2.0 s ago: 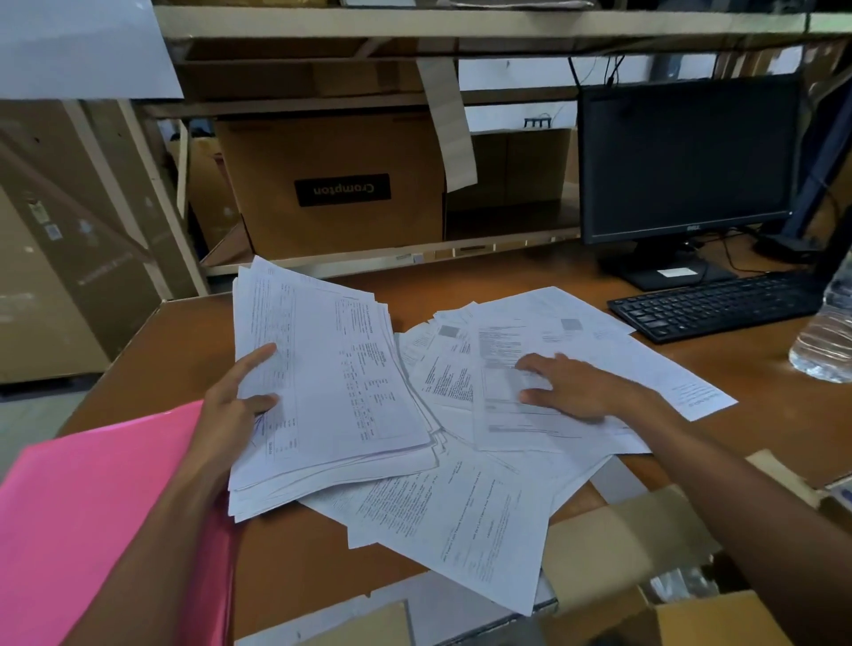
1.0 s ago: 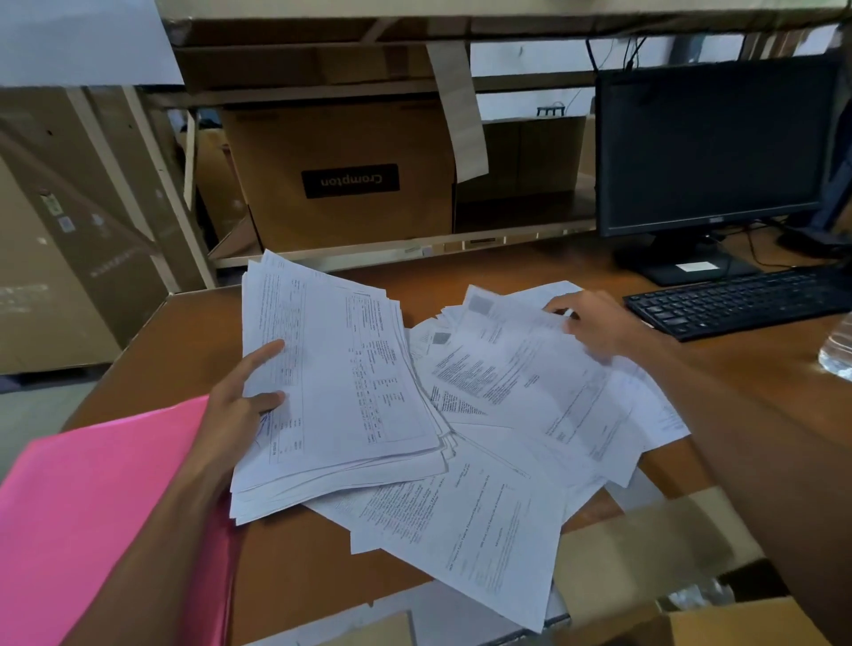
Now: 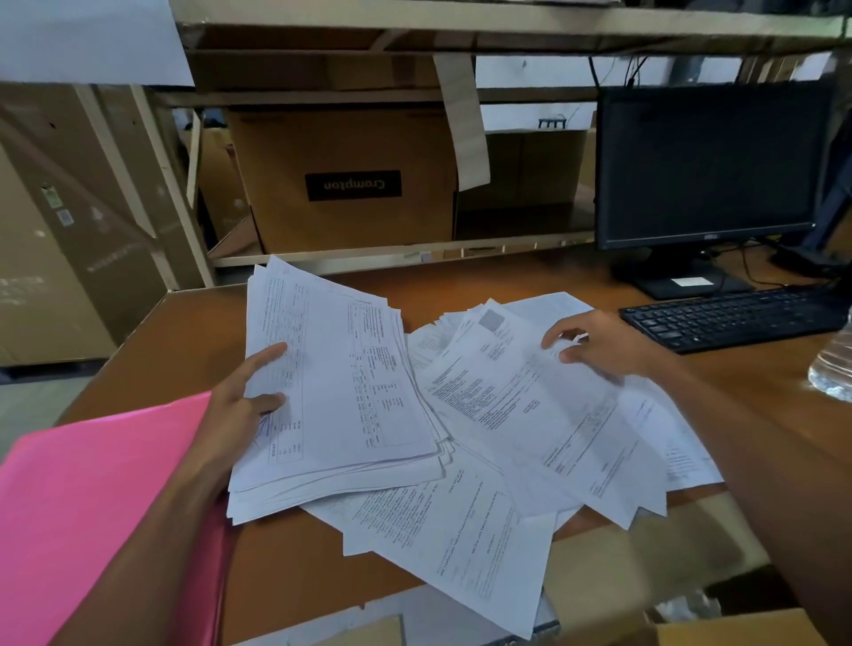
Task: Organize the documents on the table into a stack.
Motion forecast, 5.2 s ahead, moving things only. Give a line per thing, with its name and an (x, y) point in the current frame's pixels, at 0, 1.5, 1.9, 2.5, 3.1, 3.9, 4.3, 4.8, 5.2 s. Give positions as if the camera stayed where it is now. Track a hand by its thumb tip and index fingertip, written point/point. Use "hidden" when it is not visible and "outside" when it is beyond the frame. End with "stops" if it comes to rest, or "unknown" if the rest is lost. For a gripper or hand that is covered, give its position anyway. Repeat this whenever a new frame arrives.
stack of white documents: (335, 389) (360, 402) (357, 405) (355, 405) (359, 395) (365, 409) (367, 411) stops
printed invoice sheet: (539, 406) (360, 388) (357, 391) (358, 394) (362, 385) (366, 397) (367, 397) (365, 399) hidden
sheet with blue stamp: hidden (632, 424) (655, 426) (581, 409) (565, 419) (572, 412) (565, 406) (527, 249) (361, 399)
left hand: (280, 393)/(288, 345) (306, 395)/(305, 346) (304, 393)/(305, 349) (304, 394)/(306, 352) (324, 394)/(297, 334) (328, 401)/(320, 353) (326, 401)/(322, 355) (326, 395)/(318, 352) (316, 371)/(299, 339)
right hand: (561, 359)/(545, 352) (440, 357)/(453, 344) (500, 411)/(525, 373) (528, 412)/(508, 389) (559, 391)/(602, 366) (622, 376)/(605, 368) (600, 390)/(589, 336) (577, 303)/(581, 266) (425, 372)/(422, 349)

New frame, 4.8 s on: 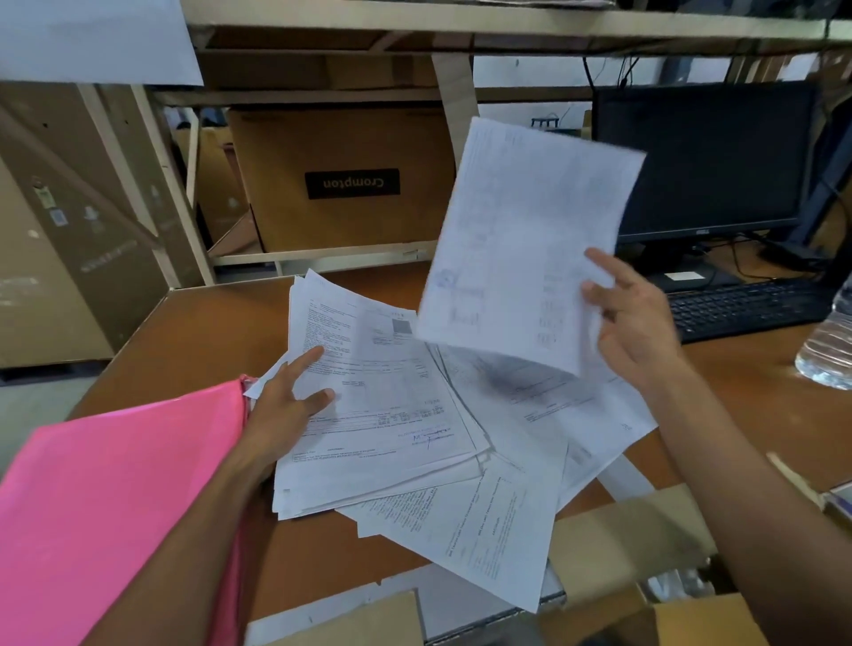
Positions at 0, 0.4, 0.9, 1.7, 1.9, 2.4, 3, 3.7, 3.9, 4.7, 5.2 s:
stack of white documents: (373, 402) (373, 406) (359, 390) (360, 390) (363, 395) (367, 407) stops
sheet with blue stamp: (528, 244) (371, 389) (362, 370) (365, 370) (368, 379) (364, 394) hidden hidden hidden hidden hidden
faintly printed sheet: hidden (529, 329) (529, 328) (506, 358) (505, 360) (456, 305) (373, 388) (374, 388) (376, 388) hidden hidden
printed invoice sheet: hidden hidden hidden hidden hidden hidden (504, 364) (525, 287) (468, 314) (375, 382) (375, 382)
sheet with printed table: hidden hidden hidden hidden hidden hidden hidden hidden hidden (508, 383) (532, 307)
left hand: (335, 386)/(326, 345) (326, 363)/(307, 332) (310, 386)/(296, 333) (312, 387)/(300, 334) (313, 390)/(305, 335) (315, 373)/(315, 347) (324, 391)/(322, 348) (322, 394)/(319, 354) (322, 365)/(317, 346) (318, 396)/(321, 351) (319, 396)/(318, 352)
right hand: (577, 294)/(580, 259) (431, 363)/(427, 341) (485, 356)/(519, 339) (534, 369)/(563, 349) (533, 363)/(560, 367) (506, 339)/(504, 316) (504, 342)/(521, 330) (580, 291)/(579, 271) (495, 341)/(494, 323) (488, 372)/(488, 354) (594, 315)/(586, 305)

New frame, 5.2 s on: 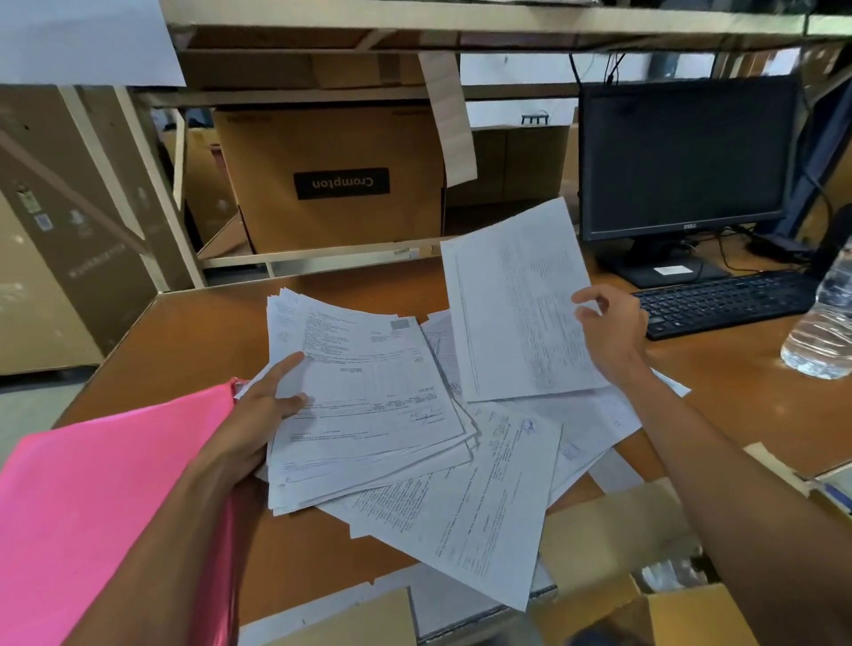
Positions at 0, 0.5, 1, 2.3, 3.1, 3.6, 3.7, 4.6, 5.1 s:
stack of white documents: (362, 402) (364, 400) (362, 400) (330, 383) (355, 400) (360, 399) (360, 400) (280, 353) (250, 415)
sheet with printed table: (522, 304) (465, 292) (364, 383) (333, 364) (361, 383) hidden hidden hidden hidden
off-white printed sheet: (469, 503) (469, 503) (469, 503) (471, 472) (463, 317) (361, 379) (362, 380) (277, 331) (248, 397)
printed invoice sheet: hidden hidden (599, 385) (599, 385) (599, 385) (599, 385) (596, 387) (467, 409) (446, 421)
left hand: (310, 397)/(309, 354) (298, 377)/(306, 345) (300, 353)/(326, 372) (272, 392)/(271, 358) (298, 369)/(292, 347) (306, 393)/(308, 348) (301, 395)/(307, 351) (230, 385)/(223, 331) (180, 432)/(189, 375)
right hand: (583, 310)/(574, 301) (489, 331)/(477, 318) (453, 362)/(438, 346) (466, 407)/(458, 362) (484, 341)/(483, 323) (422, 351)/(432, 330) (470, 345)/(497, 330) (453, 391)/(476, 370) (444, 393)/(477, 377)

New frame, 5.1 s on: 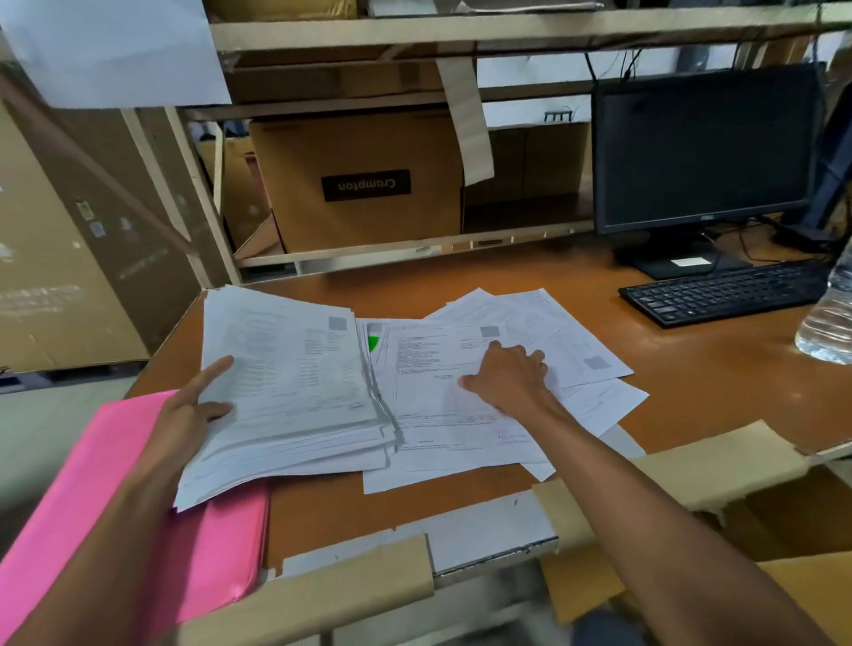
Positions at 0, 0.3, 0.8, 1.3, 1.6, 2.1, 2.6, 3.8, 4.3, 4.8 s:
stack of white documents: (286, 393) (287, 390) (291, 395) (328, 388) (359, 390) stops
off-white printed sheet: (286, 373) (287, 371) (291, 375) (332, 367) (361, 370) (360, 369) (363, 377) hidden hidden hidden
printed invoice sheet: (459, 393) (450, 393) (455, 382) (554, 347) (556, 335) (547, 344) (520, 292) (361, 372) stops
sheet with green sticker: (379, 346) (379, 346) (379, 346) (379, 346) (379, 346) (379, 346) hidden (476, 343) (489, 348) (498, 360)
left hand: (228, 405)/(235, 356) (226, 405)/(232, 359) (233, 403)/(240, 357) (272, 390)/(281, 344) (305, 389)/(313, 344) stops
right hand: (460, 375)/(491, 362) (449, 379)/(484, 333) (486, 355)/(488, 333) (592, 330)/(595, 306) (606, 328)/(597, 302) (598, 322)/(588, 316) (580, 283)/(581, 254) (484, 349)/(506, 325) (501, 353)/(530, 369) (514, 352)/(533, 365)

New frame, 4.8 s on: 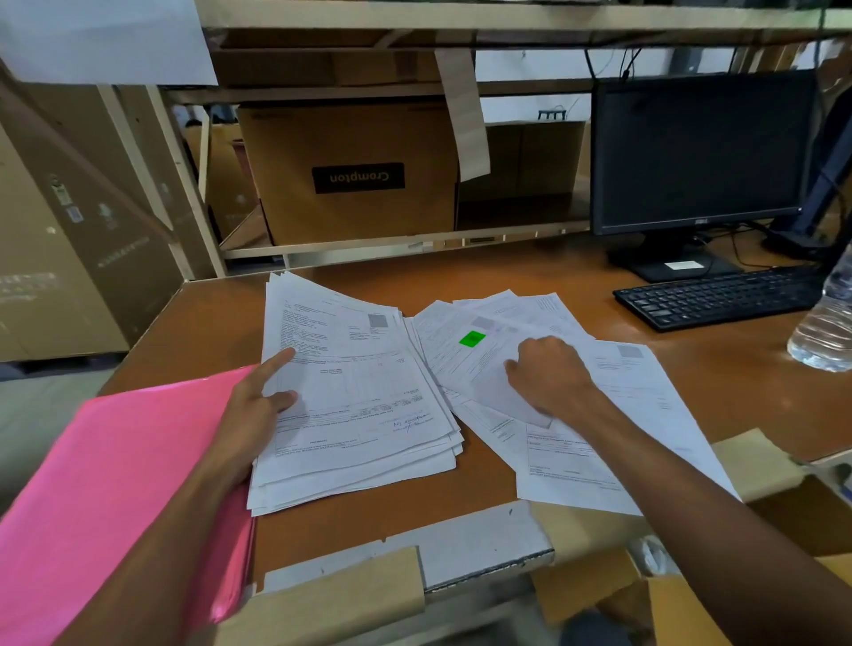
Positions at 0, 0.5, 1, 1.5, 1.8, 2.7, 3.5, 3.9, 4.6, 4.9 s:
sheet with green sticker: (493, 362) (499, 362) (537, 319) (574, 392) (573, 389) (542, 338) (344, 356) (347, 363) (350, 362) (355, 363)
printed invoice sheet: (619, 433) (619, 433) (619, 433) (616, 491) (605, 488) (572, 433) hidden hidden hidden hidden
left hand: (293, 390)/(296, 346) (295, 389)/(298, 345) (294, 386)/(297, 342) (297, 391)/(299, 346) (299, 390)/(300, 345) (298, 387)/(298, 345) (275, 350)/(273, 331) (306, 391)/(298, 345) stops
right hand: (509, 354)/(528, 368) (502, 350)/(510, 334) (584, 326)/(583, 319) (599, 404)/(643, 392) (597, 399)/(629, 389) (584, 351)/(589, 329) (422, 359)/(409, 340) (443, 344)/(458, 320) (574, 379)/(553, 348) (554, 368)/(534, 356)

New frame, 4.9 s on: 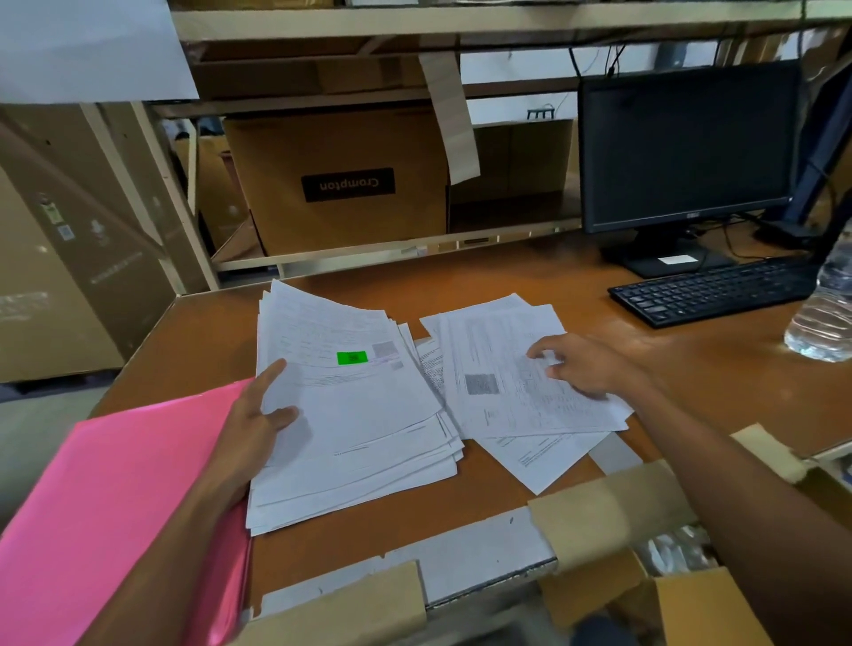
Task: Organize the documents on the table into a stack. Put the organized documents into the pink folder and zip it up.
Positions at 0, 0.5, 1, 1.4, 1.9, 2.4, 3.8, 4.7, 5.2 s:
stack of white documents: (346, 410) (347, 411) (332, 402) (302, 405) (306, 404) (351, 408) (359, 354) (397, 266) (392, 288)
sheet with green sticker: (346, 376) (347, 376) (333, 369) (304, 371) (305, 372) (353, 374) hidden hidden hidden
sheets with large QR code: (522, 373) (521, 369) (516, 360) (512, 386) (505, 406) (524, 303) (360, 356) (399, 269) (393, 290)
left hand: (295, 404)/(286, 357) (293, 406)/(286, 358) (278, 401)/(272, 352) (250, 405)/(239, 356) (252, 405)/(243, 355) (297, 405)/(289, 356) (312, 377)/(256, 308) (352, 271)/(260, 190) (353, 291)/(258, 227)
right hand: (551, 369)/(531, 357) (549, 358)/(547, 328) (552, 353)/(561, 328) (548, 344)/(538, 324) (525, 386)/(530, 355) (567, 294)/(569, 281) (409, 337)/(434, 285) (466, 241)/(504, 181) (462, 269)/(491, 207)

